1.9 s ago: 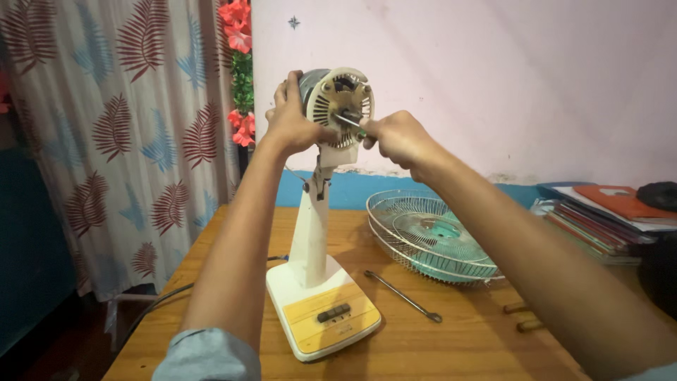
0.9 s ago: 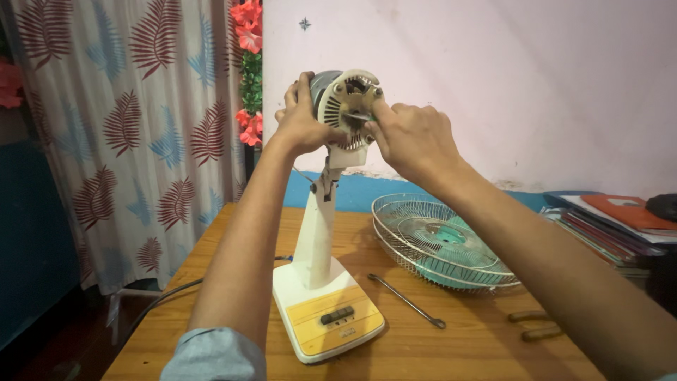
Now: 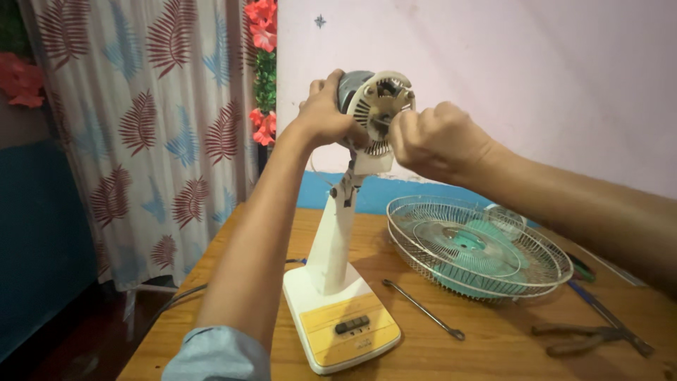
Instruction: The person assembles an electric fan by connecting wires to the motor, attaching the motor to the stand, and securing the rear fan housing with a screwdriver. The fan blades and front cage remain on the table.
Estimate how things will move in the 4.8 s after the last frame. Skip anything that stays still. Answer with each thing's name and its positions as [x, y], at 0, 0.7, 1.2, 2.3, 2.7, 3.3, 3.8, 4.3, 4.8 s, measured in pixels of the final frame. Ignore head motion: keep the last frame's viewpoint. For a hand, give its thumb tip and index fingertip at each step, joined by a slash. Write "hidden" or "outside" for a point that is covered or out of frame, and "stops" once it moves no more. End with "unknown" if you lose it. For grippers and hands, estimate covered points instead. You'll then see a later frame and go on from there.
green-handled screwdriver: [388, 125] [390, 126] [394, 131] [406, 124] [390, 124] [390, 120] [387, 121] [386, 121] [388, 129]
right hand: [410, 128]/[427, 138] [394, 126]/[409, 144] [395, 129]/[404, 150] [423, 126]/[409, 118] [413, 128]/[422, 132] [394, 126]/[419, 124] [389, 122]/[419, 136] [389, 124]/[415, 144] [391, 130]/[406, 155]

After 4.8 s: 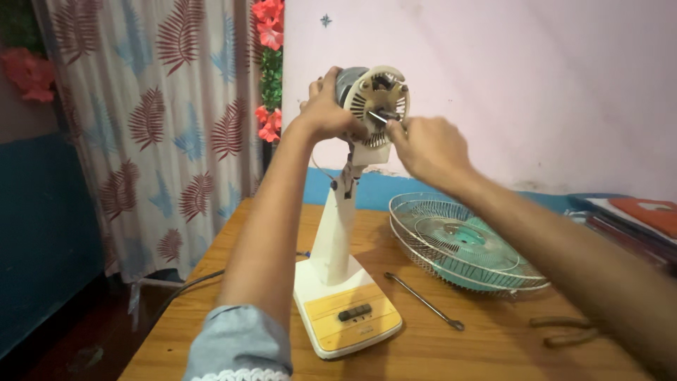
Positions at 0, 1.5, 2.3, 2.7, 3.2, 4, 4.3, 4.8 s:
green-handled screwdriver: [388, 124] [413, 117] [409, 114] [427, 119] [413, 151] [417, 165] [422, 88] [413, 83]
left hand: [359, 137]/[331, 68] [371, 109]/[355, 95] [364, 108]/[336, 101] [355, 105]/[326, 97] [350, 88]/[369, 52] [371, 98]/[375, 42] [357, 45]/[334, 55] [355, 42]/[349, 81]
right hand: [391, 125]/[405, 149] [392, 114]/[398, 116] [389, 116]/[397, 119] [406, 121]/[410, 127] [395, 154]/[398, 157] [400, 169]/[404, 174] [410, 77]/[401, 102] [406, 73]/[392, 86]

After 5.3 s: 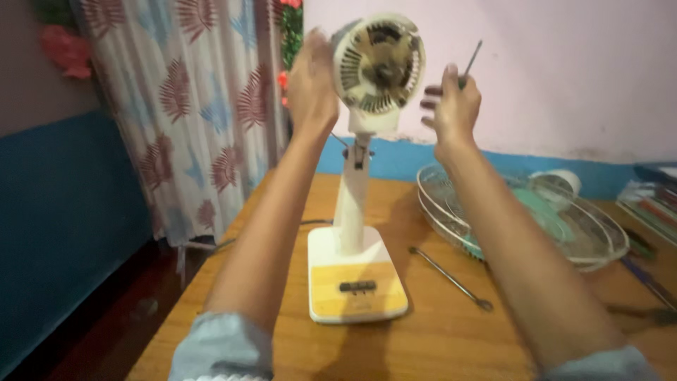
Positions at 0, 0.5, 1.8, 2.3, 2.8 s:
green-handled screwdriver: [464, 77] [455, 271] [515, 277] stops
left hand: [319, 30]/[315, 23] [383, 253]/[368, 230] [460, 264]/[457, 241] [519, 257]/[525, 232] [519, 240]/[529, 232]
right hand: [451, 69]/[441, 83] [453, 290]/[453, 281] [516, 285]/[521, 282] stops

